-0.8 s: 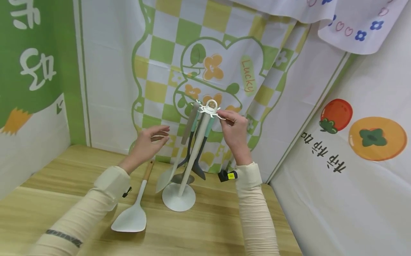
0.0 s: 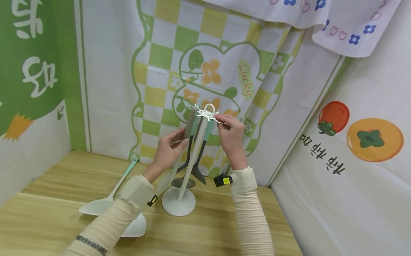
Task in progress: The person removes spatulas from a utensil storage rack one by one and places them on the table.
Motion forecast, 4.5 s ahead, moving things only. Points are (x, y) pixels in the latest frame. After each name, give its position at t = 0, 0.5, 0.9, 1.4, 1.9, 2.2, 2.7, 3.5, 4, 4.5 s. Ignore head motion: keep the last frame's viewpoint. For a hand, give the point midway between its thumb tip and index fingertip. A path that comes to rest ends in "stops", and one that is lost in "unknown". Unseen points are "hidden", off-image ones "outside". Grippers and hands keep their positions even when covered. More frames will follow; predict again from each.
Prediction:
pale spatula with grey handle: (178, 160) (178, 162) (179, 161) (178, 162) (177, 163) (178, 161) (176, 160) (168, 154) (163, 158) (153, 162)
left hand: (182, 134) (184, 135) (183, 136) (183, 136) (183, 136) (183, 135) (181, 134) (175, 130) (170, 131) (162, 131)

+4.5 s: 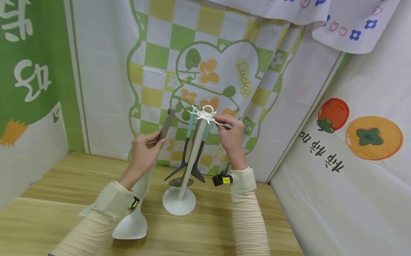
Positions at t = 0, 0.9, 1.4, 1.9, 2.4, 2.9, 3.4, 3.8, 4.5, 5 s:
pale spatula with grey handle: (152, 165) (132, 166) (123, 167) (114, 164) (104, 165) (95, 164) (89, 166) (86, 168) (88, 172) (89, 173)
left hand: (160, 133) (143, 133) (133, 134) (125, 132) (116, 130) (106, 129) (99, 129) (95, 132) (100, 134) (103, 140)

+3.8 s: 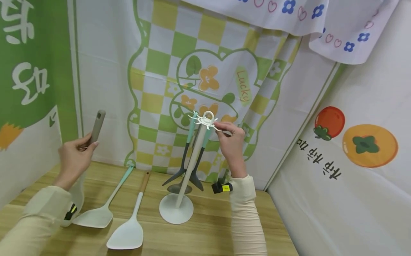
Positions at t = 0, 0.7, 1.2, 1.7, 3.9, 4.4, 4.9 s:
pale spatula with grey handle: (82, 174) (86, 176) (89, 177) (94, 159) hidden hidden (72, 201)
left hand: (92, 137) (97, 138) (100, 145) (95, 155) unknown

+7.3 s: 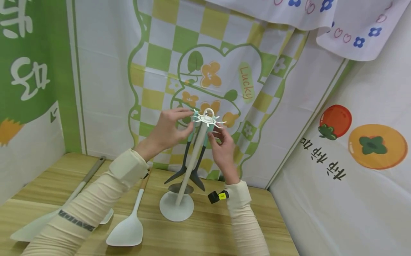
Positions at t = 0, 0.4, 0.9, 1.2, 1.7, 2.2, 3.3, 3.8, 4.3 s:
black spatula with mint handle: (200, 159) (199, 159) (200, 161) (201, 162) (203, 162) (204, 163) (211, 164) (215, 168) (217, 173)
right hand: (205, 128) (202, 130) (203, 132) (205, 133) (206, 134) (205, 135) (215, 135) (219, 140) (220, 145)

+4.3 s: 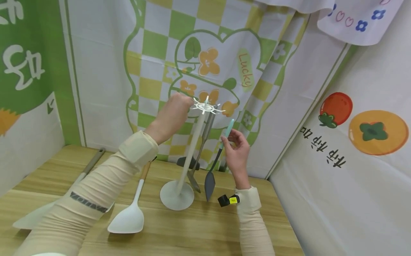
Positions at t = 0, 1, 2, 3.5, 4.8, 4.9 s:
black spatula with mint handle: (216, 161) (221, 170) (220, 182) (216, 198) (215, 202) (215, 202)
right hand: (219, 134) (223, 139) (222, 148) (214, 162) (209, 171) (210, 171)

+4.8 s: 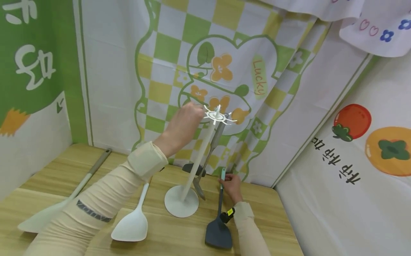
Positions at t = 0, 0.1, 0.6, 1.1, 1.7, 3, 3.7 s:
left hand: (193, 118) (193, 117) (194, 119) (195, 117) (203, 116) (199, 117) (199, 116)
right hand: (215, 177) (215, 178) (215, 181) (213, 184) (214, 182) (224, 142) (214, 137)

